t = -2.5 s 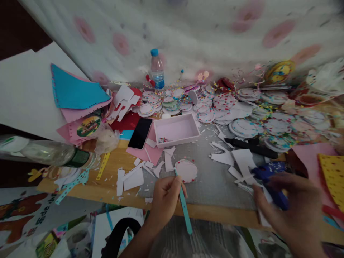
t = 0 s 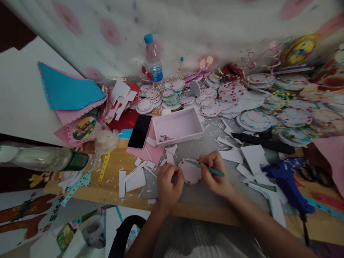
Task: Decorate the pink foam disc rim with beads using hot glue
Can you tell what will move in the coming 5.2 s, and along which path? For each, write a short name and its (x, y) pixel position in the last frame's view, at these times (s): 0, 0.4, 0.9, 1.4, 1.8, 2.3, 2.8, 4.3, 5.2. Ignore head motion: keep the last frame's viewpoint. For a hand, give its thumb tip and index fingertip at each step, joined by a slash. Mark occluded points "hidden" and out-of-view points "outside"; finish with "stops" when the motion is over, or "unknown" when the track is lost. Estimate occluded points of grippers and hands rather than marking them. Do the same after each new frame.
teal tweezers: (206, 168) (205, 168) (205, 167) (205, 167) (211, 164) (210, 161) (220, 161) (176, 127) (211, 125)
left hand: (179, 170)/(180, 176) (179, 170)/(181, 177) (179, 171)/(181, 178) (180, 170)/(181, 178) (179, 171)/(180, 177) (179, 170)/(180, 178) (179, 171)/(180, 178) (179, 175)/(181, 177) (172, 172)/(176, 166)
right hand: (201, 163)/(210, 169) (202, 163)/(209, 168) (203, 162)/(210, 167) (202, 162)/(210, 167) (207, 159)/(216, 163) (206, 156)/(214, 159) (216, 157)/(226, 160) (172, 131)/(173, 129) (201, 129)/(213, 128)

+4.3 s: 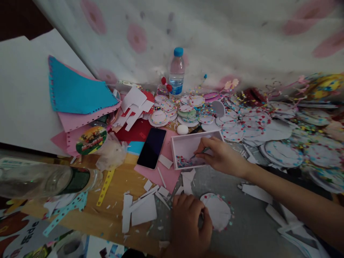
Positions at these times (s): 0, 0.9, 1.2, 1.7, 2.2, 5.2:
teal tweezers: (203, 152) (288, 179) (322, 230) outside outside (227, 252)
left hand: (202, 211)/(206, 215) (201, 213)/(207, 206) (179, 215)/(189, 223) outside/(234, 237) (228, 249)/(233, 250) (232, 255)/outside
right hand: (197, 155)/(199, 154) (269, 179)/(291, 182) (299, 222)/(327, 232) outside outside outside/(276, 257)

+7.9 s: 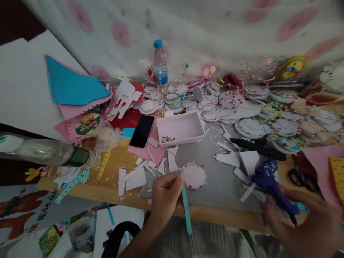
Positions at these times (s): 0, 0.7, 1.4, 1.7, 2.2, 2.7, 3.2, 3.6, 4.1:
teal tweezers: (185, 206) (199, 186) (210, 171) (210, 170) (209, 170) (210, 169) (213, 169) (209, 167) (240, 161)
left hand: (186, 174)/(186, 190) (178, 169)/(178, 183) (185, 173)/(184, 176) (185, 172)/(185, 177) (185, 173)/(185, 178) (185, 172)/(185, 177) (184, 173)/(184, 178) (185, 173)/(185, 178) (183, 170)/(183, 175)

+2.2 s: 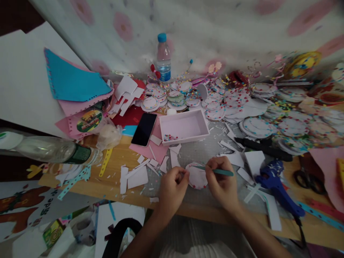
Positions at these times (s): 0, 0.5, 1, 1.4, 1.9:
teal tweezers: (214, 171) (215, 170) (218, 170) (214, 167) (247, 162)
right hand: (206, 167)/(212, 171) (208, 166)/(214, 171) (210, 164)/(216, 169) (208, 163)/(214, 167) (235, 157)/(241, 160)

